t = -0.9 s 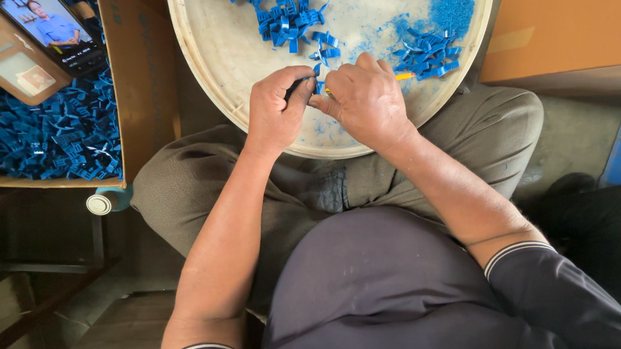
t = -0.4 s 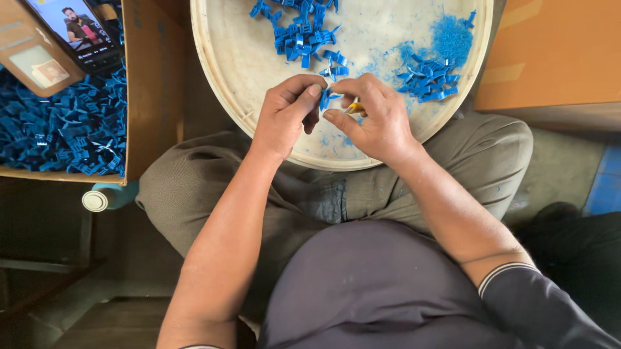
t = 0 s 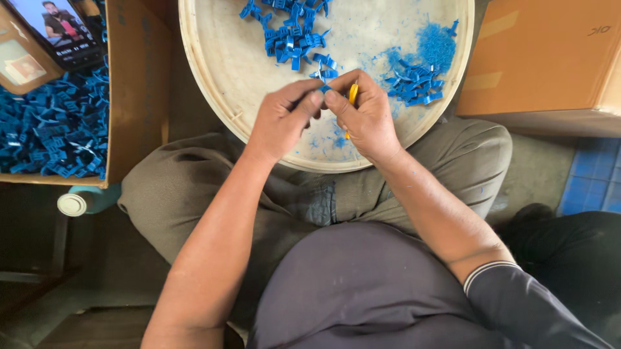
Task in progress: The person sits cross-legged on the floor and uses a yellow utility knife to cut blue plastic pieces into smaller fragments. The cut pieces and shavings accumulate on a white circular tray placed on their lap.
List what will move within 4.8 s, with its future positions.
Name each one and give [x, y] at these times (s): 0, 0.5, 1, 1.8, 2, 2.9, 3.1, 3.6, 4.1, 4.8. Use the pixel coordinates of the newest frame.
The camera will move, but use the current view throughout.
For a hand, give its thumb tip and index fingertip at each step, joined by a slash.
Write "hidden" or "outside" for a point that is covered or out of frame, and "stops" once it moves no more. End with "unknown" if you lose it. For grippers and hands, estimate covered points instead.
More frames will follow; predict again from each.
yellow utility knife: [352, 99] [339, 109] [343, 116] [333, 93] [327, 95] [349, 88] [325, 95] [339, 98] [343, 81] [334, 111]
blue plastic clip: [325, 89] [332, 114] [335, 117] [317, 85] [317, 86] hidden hidden hidden hidden hidden
blue plastic clip: hidden hidden hidden hidden hidden [319, 101] [321, 97] [325, 87] [318, 84] [325, 113]
handful of blue plastic pieces: hidden hidden hidden [295, 101] [296, 103] [280, 92] [281, 90] [313, 110] [301, 116] [295, 129]
left hand: [321, 96]/[326, 87] [326, 110]/[332, 114] [328, 114]/[334, 120] [322, 103]/[321, 75] [322, 102]/[320, 76] [313, 88]/[293, 93] [307, 82]/[300, 90] [318, 82]/[327, 91] [310, 88]/[319, 90] [315, 105]/[320, 117]
right hand: [327, 97]/[332, 92] [312, 130]/[343, 117] [318, 134]/[349, 123] [334, 97]/[327, 86] [326, 100]/[324, 88] [338, 91]/[339, 82] [321, 105]/[328, 96] [325, 93]/[327, 89] [343, 89]/[336, 76] [311, 125]/[337, 116]

